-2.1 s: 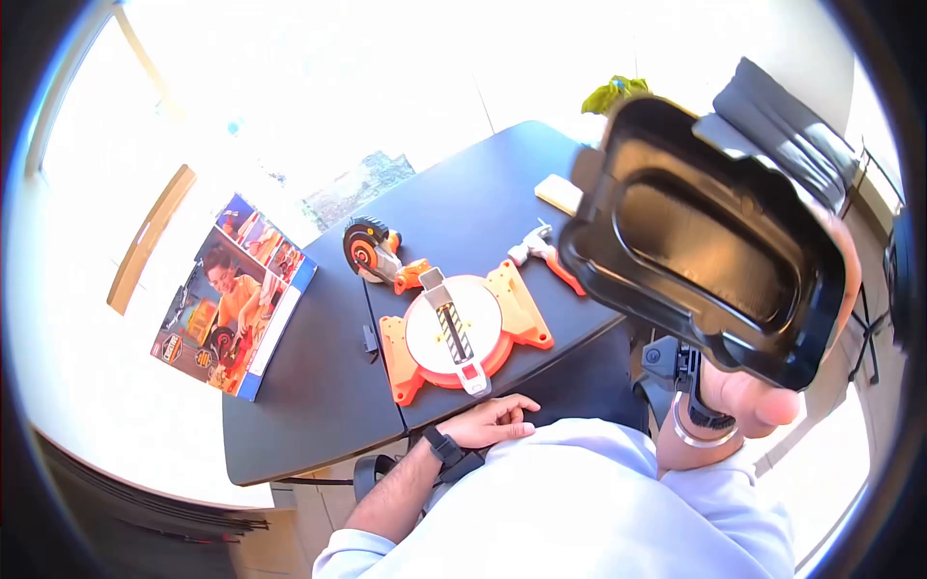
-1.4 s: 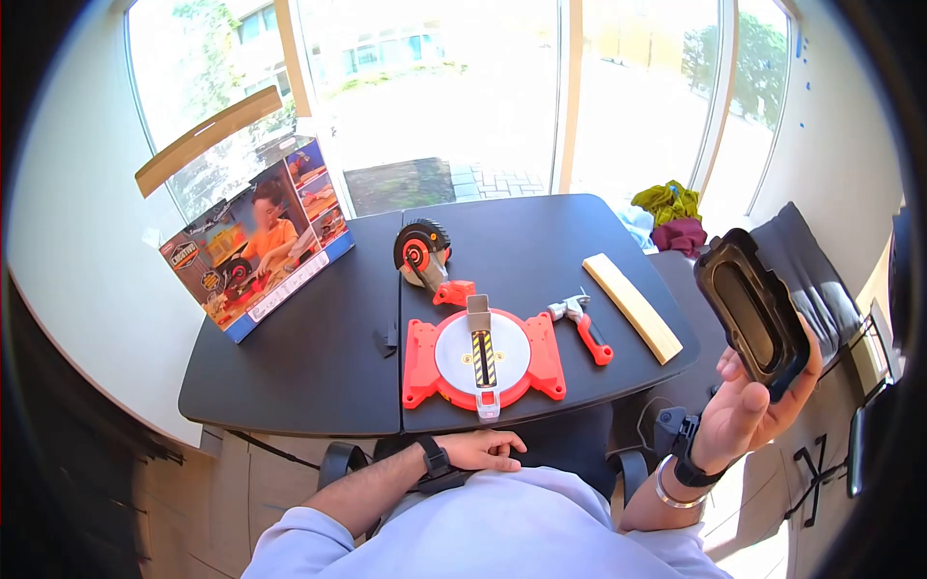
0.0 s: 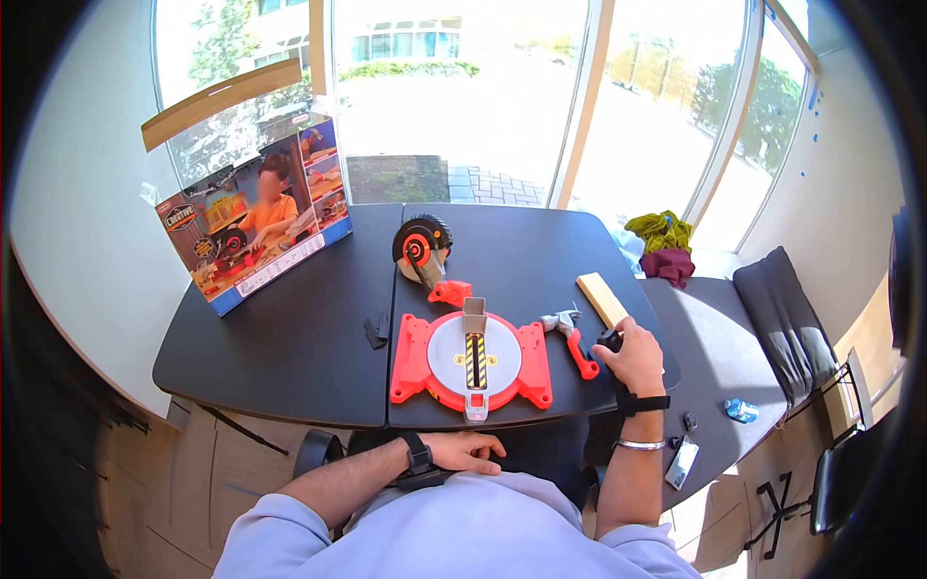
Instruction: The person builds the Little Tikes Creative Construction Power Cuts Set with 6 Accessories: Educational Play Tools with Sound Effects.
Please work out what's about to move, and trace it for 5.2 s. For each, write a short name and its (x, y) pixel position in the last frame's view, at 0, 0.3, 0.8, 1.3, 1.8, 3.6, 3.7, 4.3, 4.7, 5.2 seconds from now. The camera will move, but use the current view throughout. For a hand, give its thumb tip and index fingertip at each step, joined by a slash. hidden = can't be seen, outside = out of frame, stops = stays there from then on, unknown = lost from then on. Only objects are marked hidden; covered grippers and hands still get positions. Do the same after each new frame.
red and grey toy hammer: (574, 342) (574, 342) (569, 347) (567, 346) (567, 346) (559, 360) stops
right hand: (595, 345)/(620, 329) (590, 350)/(613, 335) (583, 335)/(583, 326) (574, 329)/(571, 331) (574, 330)/(572, 333) (576, 337)/(583, 333) stops

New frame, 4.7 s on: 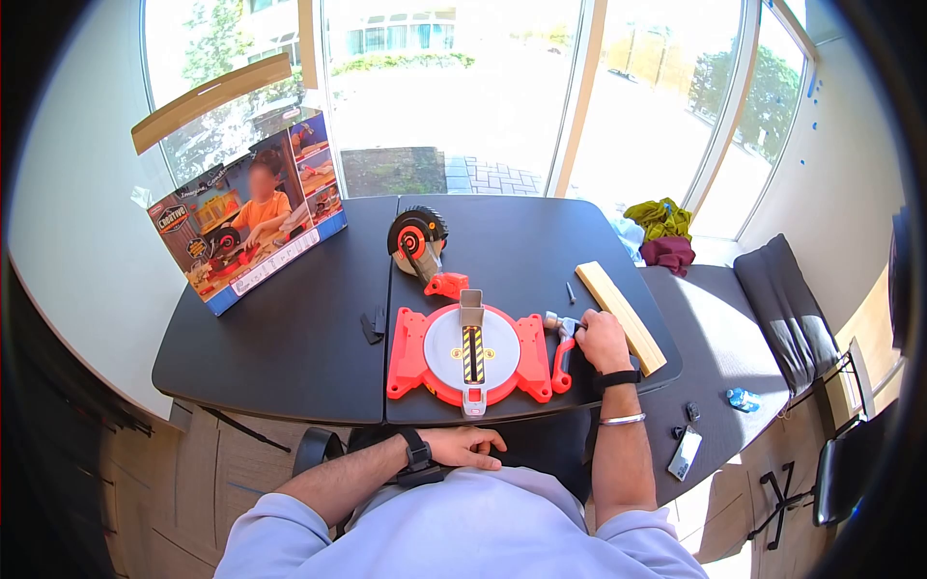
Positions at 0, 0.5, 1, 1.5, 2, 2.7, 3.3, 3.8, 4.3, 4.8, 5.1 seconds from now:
right hand: (583, 324)/(585, 322) (579, 325)/(586, 323) (580, 326)/(585, 323) (581, 329)/(584, 321) (578, 333)/(588, 325) (578, 332)/(586, 326) (587, 330)/(586, 324) (584, 315)/(589, 301) (582, 303)/(586, 304) (580, 306)/(586, 308) (592, 298)/(590, 299)

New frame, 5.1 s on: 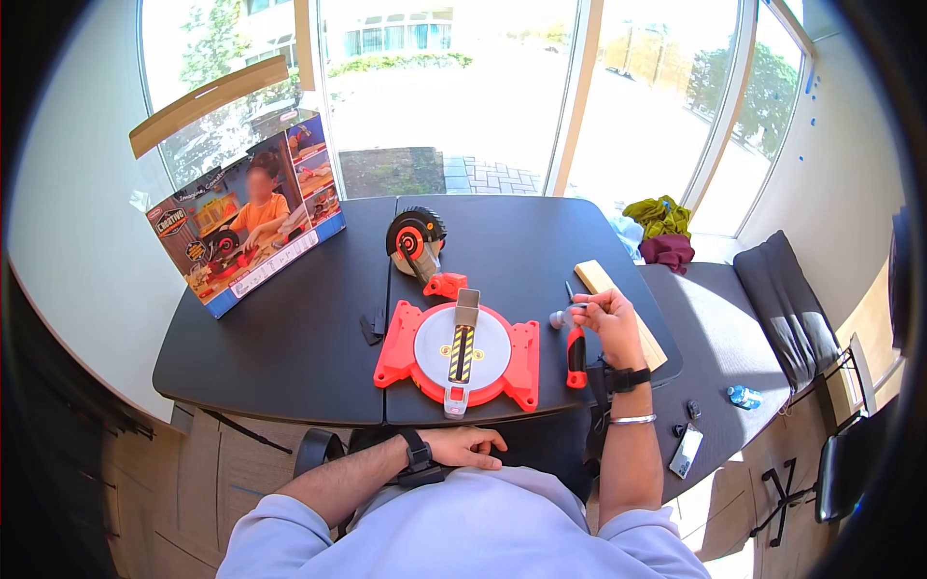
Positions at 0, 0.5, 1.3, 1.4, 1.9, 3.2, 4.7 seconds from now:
right hand: (589, 297)/(587, 298) (582, 310)/(582, 298) (588, 299)/(591, 286) (592, 319)/(593, 306) (617, 578)/outside outside (499, 368)/(507, 359)

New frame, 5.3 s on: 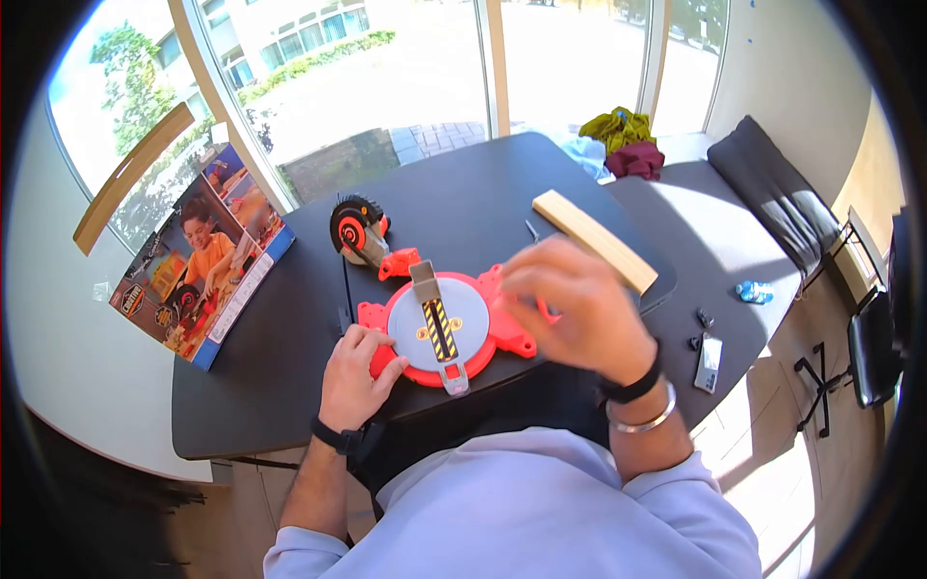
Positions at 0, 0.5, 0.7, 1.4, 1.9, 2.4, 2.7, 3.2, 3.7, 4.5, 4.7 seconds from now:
red and black toy saw head: (365, 236) (365, 236) (365, 236) (365, 236) (365, 231) (363, 232) (345, 212) (365, 163) (451, 250) (455, 191) (445, 203)
left hand: (404, 357)/(389, 342) (402, 352)/(389, 341) (397, 351)/(388, 338) (356, 266)/(346, 259) (377, 244)/(328, 220) (368, 250)/(364, 251) (343, 231)/(343, 223) (333, 203)/(338, 191) (384, 250)/(385, 230) (351, 338)/(336, 318) (344, 329)/(340, 319)
right hand: (503, 301)/(516, 288) (769, 308)/(776, 241) (762, 300)/(767, 244) (700, 263)/(713, 236) (705, 256)/(720, 229) (682, 262)/(700, 233) (659, 263)/(678, 246) (504, 258)/(513, 165) (504, 250)/(517, 215) (465, 190)/(467, 192) (457, 198)/(460, 200)

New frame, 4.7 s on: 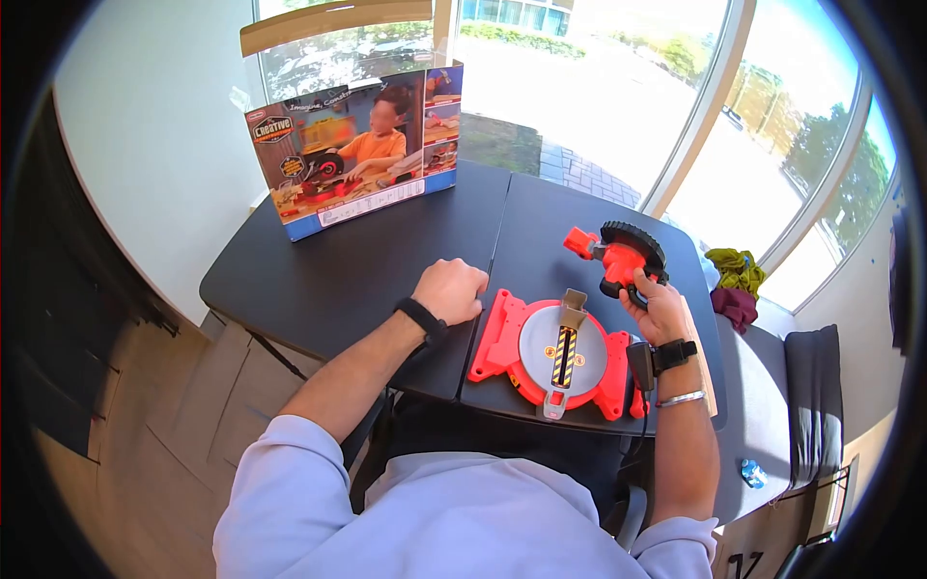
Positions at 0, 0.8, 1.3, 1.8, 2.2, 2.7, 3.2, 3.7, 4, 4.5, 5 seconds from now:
red and black toy saw head: (624, 258) (598, 263) stops
small black plastic fence piece: (476, 288) (479, 255) (480, 235) (481, 224) (508, 247) (552, 284) (548, 317) (538, 326) (538, 327) (537, 328) (530, 325)
left hand: (474, 301)/(474, 289) (482, 298)/(477, 294) (471, 295)/(471, 293) (482, 231)/(485, 211) (484, 238)/(489, 232) (539, 281)/(543, 277) (524, 316)/(534, 316) (516, 312)/(520, 311) (517, 309)/(516, 311) (516, 309)/(513, 315) (490, 294)/(502, 286)
right hand: (639, 262)/(635, 263) (607, 274)/(613, 280) (610, 293)/(624, 292) (613, 360)/(626, 344) (600, 415)/(612, 397) (607, 401)/(618, 392) (601, 404)/(612, 390) (595, 407)/(610, 394) stops

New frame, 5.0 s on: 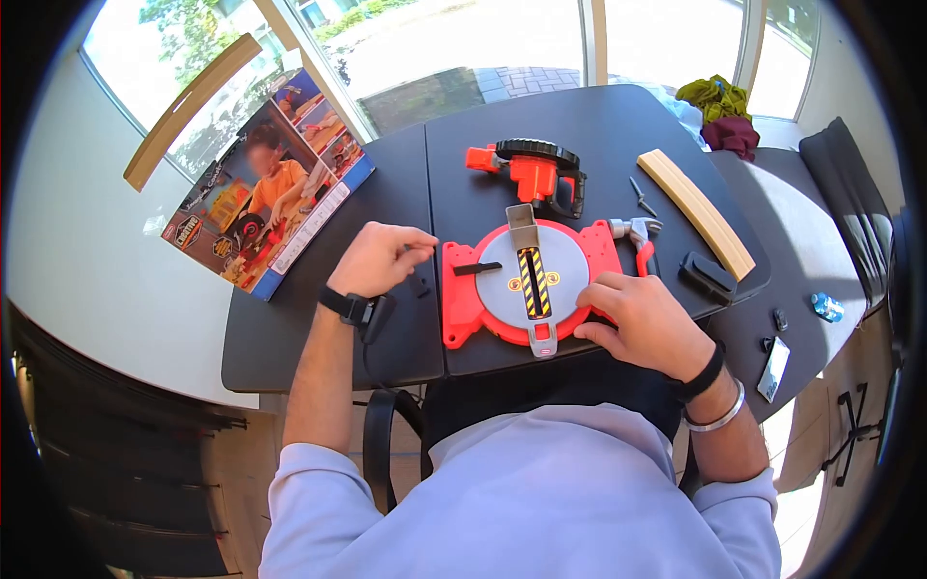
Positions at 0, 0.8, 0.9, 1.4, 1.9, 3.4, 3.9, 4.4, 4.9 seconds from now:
small black plastic fence piece: (420, 284) (402, 259) (423, 263) (548, 290) (549, 312) (578, 253) (575, 253) (573, 255) (566, 258)
left hand: (424, 258)/(434, 244) (401, 261)/(398, 251) (410, 253)/(408, 248) (520, 293)/(512, 280) (515, 318)/(499, 287) (448, 266)/(457, 266) (449, 265)/(457, 266) (454, 266)/(458, 269) (469, 275)/(461, 277)
right hand: (584, 330)/(590, 305) (567, 330)/(572, 306) (546, 322)/(552, 295) (549, 312)/(558, 272) (549, 339)/(558, 302) (599, 244)/(599, 239) (593, 247)/(594, 243) (589, 239)/(591, 241) (581, 247)/(583, 253)

